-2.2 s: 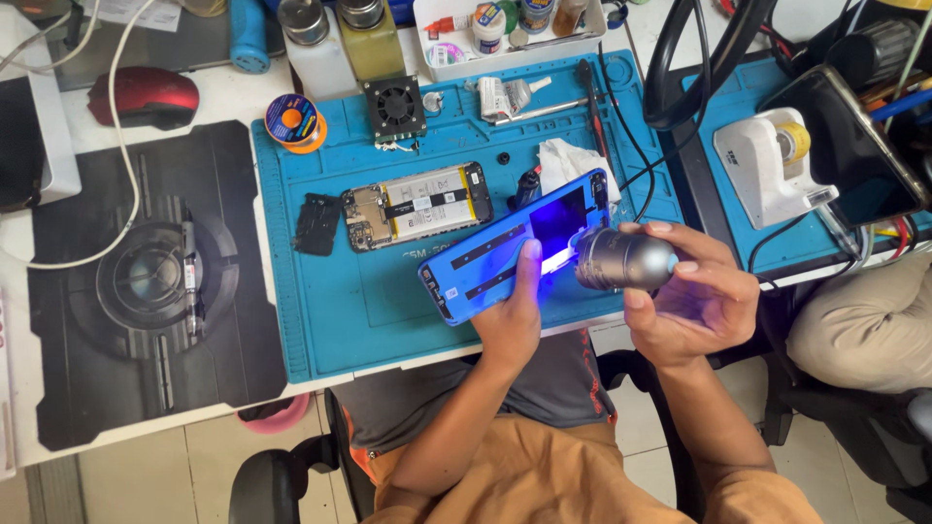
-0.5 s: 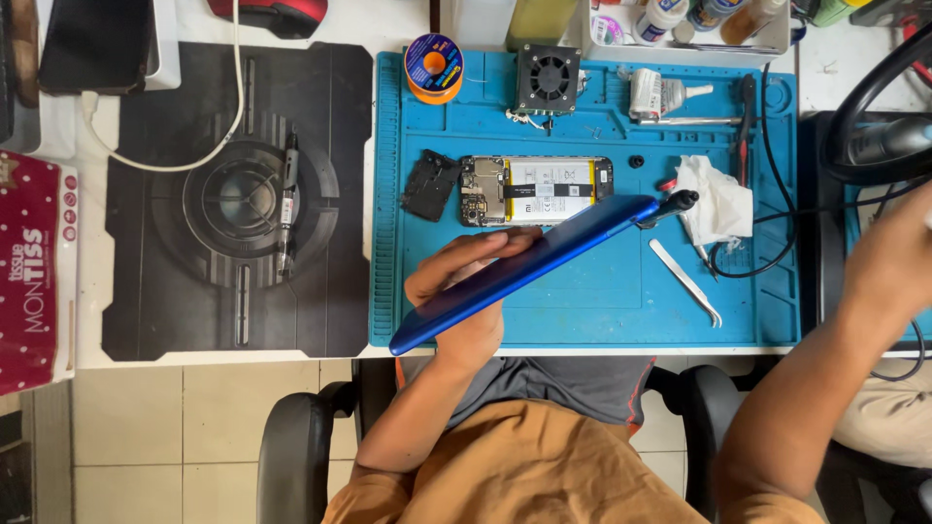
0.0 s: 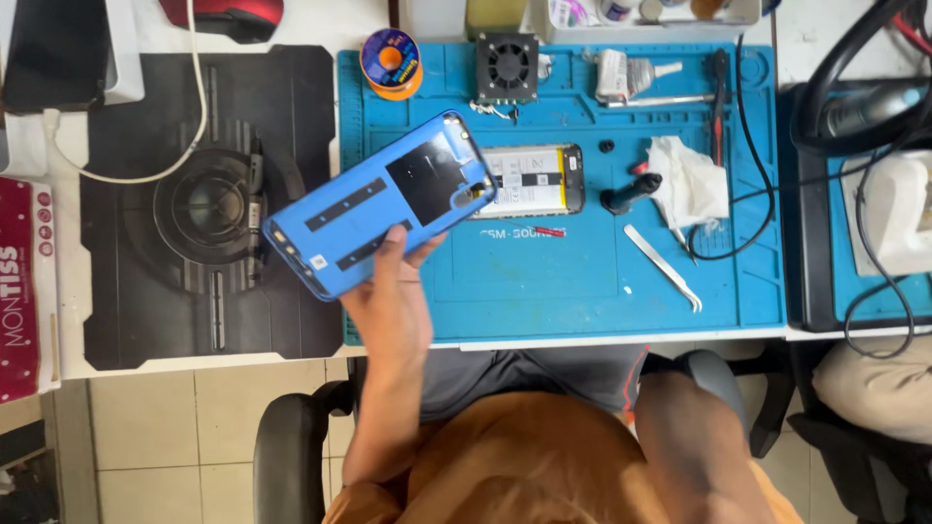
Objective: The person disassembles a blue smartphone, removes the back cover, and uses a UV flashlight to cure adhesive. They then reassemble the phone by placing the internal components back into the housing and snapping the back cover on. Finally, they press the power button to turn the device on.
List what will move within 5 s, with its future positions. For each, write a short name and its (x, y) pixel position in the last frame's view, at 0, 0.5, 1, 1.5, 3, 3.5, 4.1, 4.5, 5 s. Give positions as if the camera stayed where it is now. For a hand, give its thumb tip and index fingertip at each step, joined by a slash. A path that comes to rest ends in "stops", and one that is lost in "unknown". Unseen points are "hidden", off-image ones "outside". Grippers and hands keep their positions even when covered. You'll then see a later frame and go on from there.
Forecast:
blue phone back cover: (379, 207) (375, 258) (354, 272) (283, 226) (314, 224) stops
black plastic motherboard cover: (395, 173) (395, 173) (395, 173) (395, 173) (475, 163) (458, 167) (451, 180) (444, 168) (450, 165)
red-handled needle tool: (546, 231) (546, 231) (566, 239) (585, 245) hidden (585, 243) stops
left hand: (397, 237)/(369, 209) (404, 282)/(266, 219) (343, 336)/(259, 232) (328, 276)/(212, 253) (449, 192)/(456, 106) (443, 194)/(398, 133) (411, 156)/(431, 105) (429, 178)/(425, 106) (442, 200)/(431, 103)
right hand: (831, 262)/(833, 251) (701, 268)/(703, 232) (533, 240)/(530, 210) (587, 252)/(575, 227) (511, 165)/(496, 143) (489, 129)/(460, 153) (473, 215)/(451, 126) (464, 206)/(437, 111) (471, 198)/(438, 112)

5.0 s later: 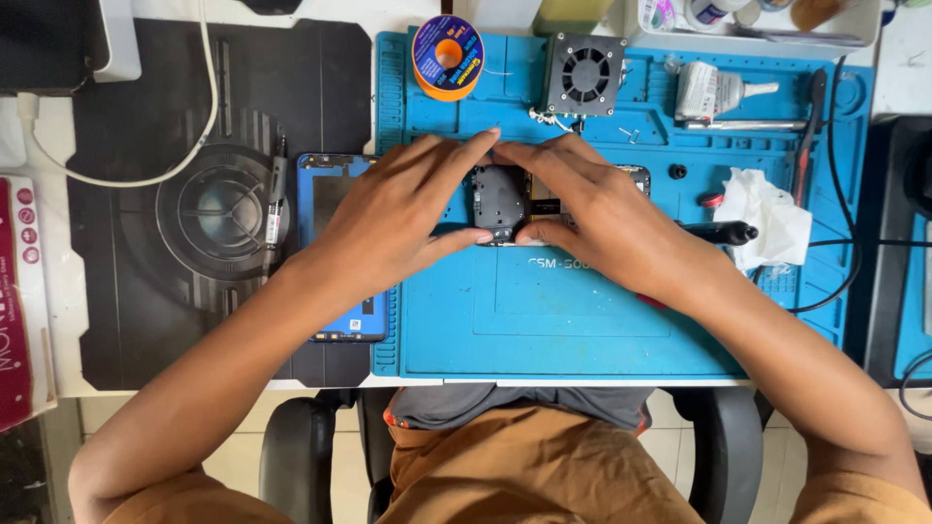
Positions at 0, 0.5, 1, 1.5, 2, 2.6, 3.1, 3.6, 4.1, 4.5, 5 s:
black plastic motherboard cover: (499, 201) (498, 196) (498, 196) (495, 200) (495, 203) (497, 209) (494, 213) (507, 226) stops
small black adhesive bottle: (718, 233) (718, 233) (718, 233) (718, 233) (718, 233) (718, 233) (718, 233) (718, 233) (708, 259) (760, 308) (761, 320)
left hand: (486, 238)/(489, 130) (483, 240)/(488, 134) (484, 240)/(487, 133) (486, 245)/(493, 139) (485, 244)/(493, 143) (475, 248)/(495, 144) (467, 252)/(491, 153) (485, 257)/(495, 200) (485, 265)/(496, 204) (605, 224)/(619, 197) (648, 185)/(672, 176)
right hand: (521, 243)/(498, 147) (517, 236)/(498, 146) (516, 239)/(498, 147) (520, 236)/(508, 162) (519, 241)/(506, 164) (513, 258)/(506, 170) (517, 263)/(502, 180) (749, 295)/(824, 185) (692, 275)/(714, 244) (739, 317)/(764, 291) (738, 336)/(771, 314)

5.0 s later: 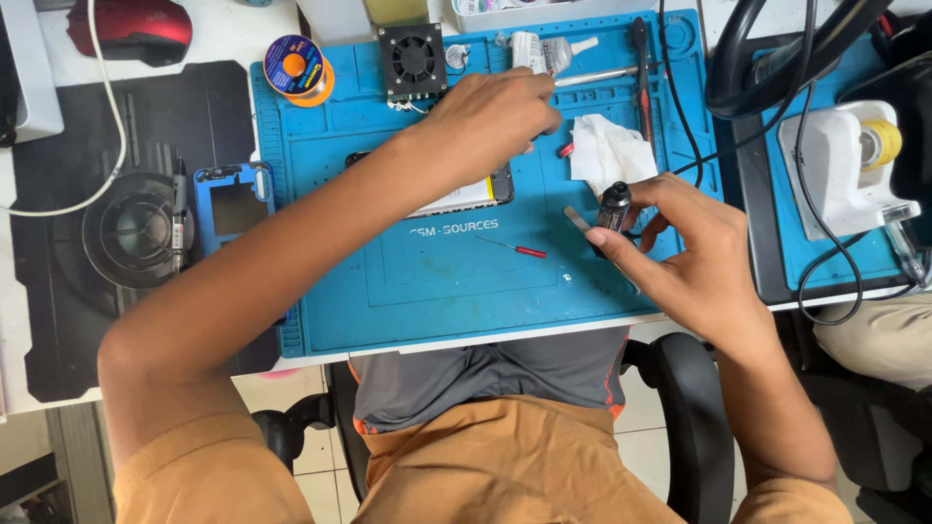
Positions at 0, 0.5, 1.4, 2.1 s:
small black adhesive bottle: (612, 215) (600, 212) (595, 214) (588, 267)
small black bottle cap: (550, 127) (610, 111) (601, 184) (573, 235)
left hand: (522, 145)/(536, 131) (597, 121)/(603, 109) (583, 188)/(598, 170) (547, 230)/(556, 218)
right hand: (594, 233)/(613, 206) (583, 235)/(608, 196) (580, 236)/(602, 204) (595, 262)/(556, 238)

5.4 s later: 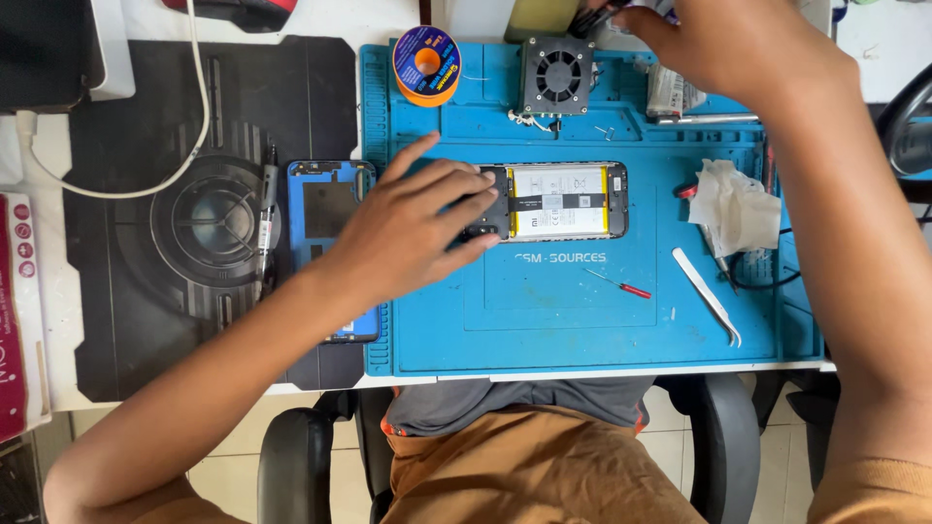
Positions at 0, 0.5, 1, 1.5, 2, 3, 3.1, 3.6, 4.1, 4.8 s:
blue phone back cover: (331, 247) (331, 247) (331, 247) (331, 247) (331, 247) (331, 247) (331, 247) (397, 272) (502, 293) (598, 278)
smartphone body with battery: (543, 202) (543, 202) (543, 202) (539, 210) (543, 211) (220, 414) (240, 419) (319, 394) (480, 313) (575, 277)
black plastic motherboard cover: (488, 204) (488, 204) (488, 204) (482, 212) (494, 211) (119, 421) (144, 422) (242, 376) (435, 282) hidden
left hand: (490, 243)/(488, 198) (461, 237)/(460, 213) (473, 264)/(483, 180) (476, 260)/(481, 199) (484, 258)/(491, 185) (100, 480)/(154, 355) (128, 479)/(183, 359) (214, 440)/(285, 332) (420, 333)/(473, 235) (562, 277)/(546, 203)

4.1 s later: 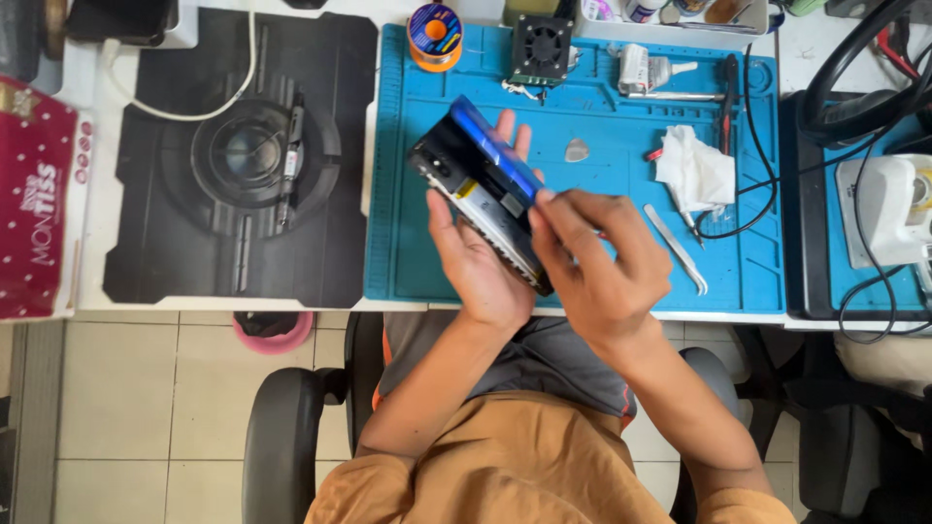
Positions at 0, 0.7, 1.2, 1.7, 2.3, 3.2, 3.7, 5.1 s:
blue phone back cover: (498, 157) (580, 174) (563, 195) (555, 201) (541, 215) (562, 200) stops
smartphone body with battery: (478, 208) (564, 177) (547, 207) (544, 211) (534, 215) (550, 212) stops
left hand: (426, 191)/(476, 120) (549, 150)/(538, 102) (532, 139)/(515, 125) (528, 165)/(508, 146) (542, 198)/(511, 171) (554, 181)/(528, 157) (553, 182)/(539, 161) (511, 175)/(520, 162)
right hand: (540, 203)/(551, 189) (595, 226)/(620, 186) (588, 253)/(618, 221) (576, 239)/(602, 219) (585, 236)/(604, 220) (596, 236)/(627, 197) (584, 235)/(601, 194) (568, 210)/(594, 178)

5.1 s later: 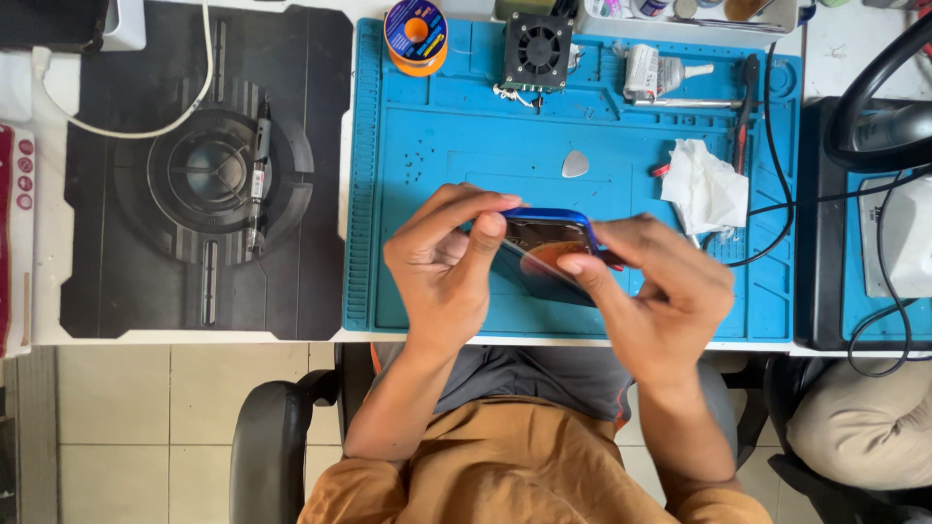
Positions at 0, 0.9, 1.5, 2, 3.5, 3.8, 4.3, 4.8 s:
blue phone back cover: (556, 226) (534, 273) (535, 268) (554, 263) (575, 260) stops
smartphone body with battery: (543, 258) (531, 280) (533, 273) (531, 273) (545, 285) stops
left hand: (501, 215)/(512, 198) (515, 252)/(511, 233) (509, 236)/(506, 228) (524, 200)/(525, 193) (574, 214)/(580, 194) stops
right hand: (564, 250)/(594, 217) (517, 278)/(547, 254) (512, 286)/(538, 239) (569, 256)/(497, 261) (591, 267)/(548, 247) (591, 267)/(546, 255) (593, 266)/(553, 253) (594, 266)/(552, 246)

